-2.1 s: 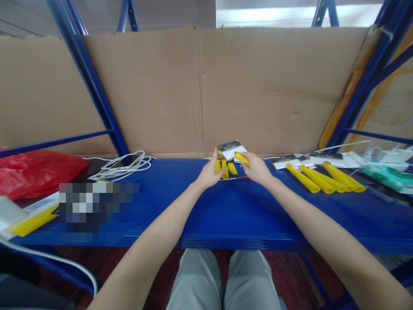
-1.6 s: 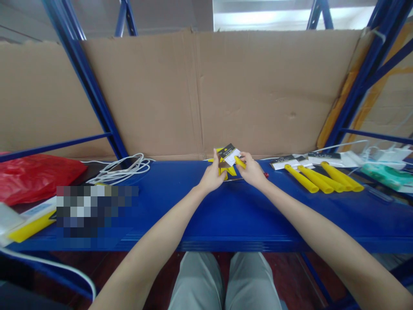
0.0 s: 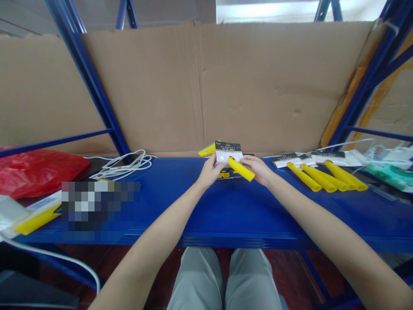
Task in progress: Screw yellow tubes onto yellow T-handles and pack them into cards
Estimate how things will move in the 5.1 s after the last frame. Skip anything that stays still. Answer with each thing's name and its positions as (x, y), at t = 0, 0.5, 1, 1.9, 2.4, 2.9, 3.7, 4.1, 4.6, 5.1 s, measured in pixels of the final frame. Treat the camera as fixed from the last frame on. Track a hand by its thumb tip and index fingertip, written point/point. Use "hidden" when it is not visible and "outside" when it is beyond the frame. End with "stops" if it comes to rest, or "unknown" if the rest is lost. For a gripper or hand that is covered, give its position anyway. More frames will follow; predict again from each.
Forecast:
yellow T-shaped scraper: (231, 162) (213, 155) (207, 157) (210, 161) (205, 162) (202, 163) (209, 164) (210, 166) (210, 172) (203, 169)
black and white packaging card: (228, 152) (231, 150) (227, 158) (220, 163) (216, 172) (240, 149) (244, 156) stops
left hand: (225, 162)/(226, 153) (194, 145)/(210, 146) (210, 154)/(205, 149) (206, 148)/(210, 152) unknown
right hand: (238, 159)/(237, 159) (244, 151)/(244, 154) (240, 154)/(240, 158) (233, 167)/(231, 165) (232, 170)/(229, 168) (247, 148)/(249, 150) (247, 154)/(245, 153) (250, 158)/(249, 159) (252, 156)/(250, 154) (251, 165)/(248, 162)

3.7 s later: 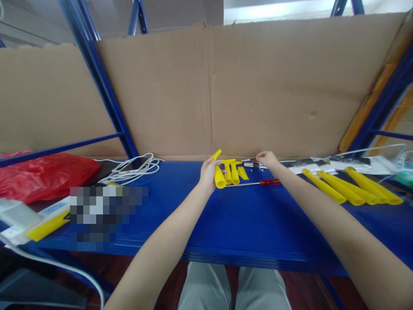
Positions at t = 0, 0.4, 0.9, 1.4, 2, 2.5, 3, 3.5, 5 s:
yellow T-shaped scraper: (217, 170) (220, 171) (219, 178) (212, 175) (198, 181) (198, 185) stops
red-handled screwdriver: (254, 183) (254, 183) (254, 183) (254, 183) (253, 183) (248, 185) (247, 177) stops
left hand: (221, 163)/(215, 156) (224, 164)/(218, 157) (225, 166)/(223, 163) (221, 161)/(222, 159) (209, 171)/(208, 171) (212, 177)/(211, 176) stops
right hand: (258, 158)/(255, 157) (260, 163)/(259, 164) (263, 161)/(261, 158) (263, 171)/(259, 167) (262, 184)/(262, 184) (258, 186)/(257, 186) (258, 181)/(259, 181) (257, 180)/(258, 181) (256, 179)/(254, 177)

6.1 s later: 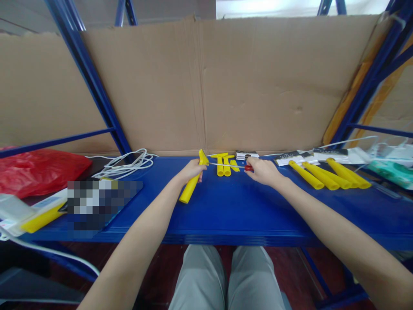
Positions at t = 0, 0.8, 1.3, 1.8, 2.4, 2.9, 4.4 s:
right hand: (247, 169)/(248, 166) (245, 171)/(249, 173) (246, 174)/(249, 175) (248, 174)/(251, 177) stops

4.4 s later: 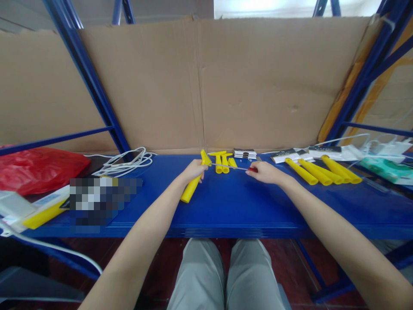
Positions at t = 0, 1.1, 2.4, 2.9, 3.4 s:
red-handled screwdriver: (239, 168) (237, 178) stops
right hand: (247, 171)/(252, 174) (248, 179)/(246, 178) (216, 164)/(214, 165) (217, 163)/(216, 164) (229, 158)/(228, 159)

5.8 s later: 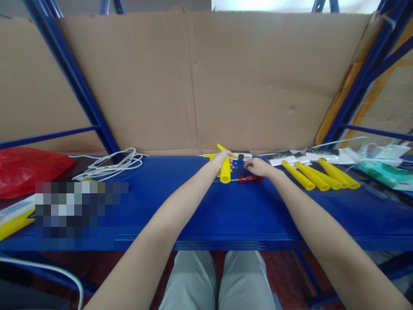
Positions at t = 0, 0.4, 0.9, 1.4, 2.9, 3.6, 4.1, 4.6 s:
yellow T-shaped scraper: (226, 164) (193, 160) (189, 169) (192, 175) (189, 170) stops
red-handled screwdriver: (236, 180) (236, 180) (236, 180) (236, 180) (233, 180) (228, 168) stops
left hand: (232, 154)/(232, 154) (202, 151)/(204, 150) (197, 159)/(198, 149) (204, 171)/(210, 161) (201, 166)/(204, 156) (194, 165)/(195, 157) stops
right hand: (250, 167)/(243, 169) (245, 169)/(236, 171) (245, 168)/(234, 168) (244, 167)/(235, 168) (241, 183)/(244, 180) (237, 175)/(240, 171) stops

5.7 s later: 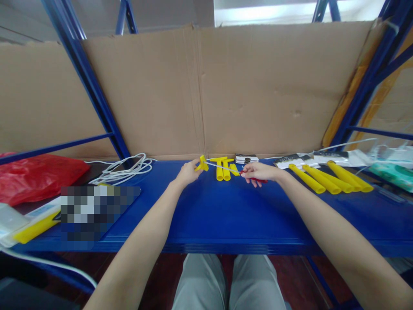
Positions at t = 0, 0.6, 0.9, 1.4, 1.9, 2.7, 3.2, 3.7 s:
right hand: (238, 176)/(247, 180) (239, 175)/(245, 177) (242, 173)/(245, 171) (242, 172)/(246, 173) (243, 173)/(249, 177) (244, 178)/(250, 176) stops

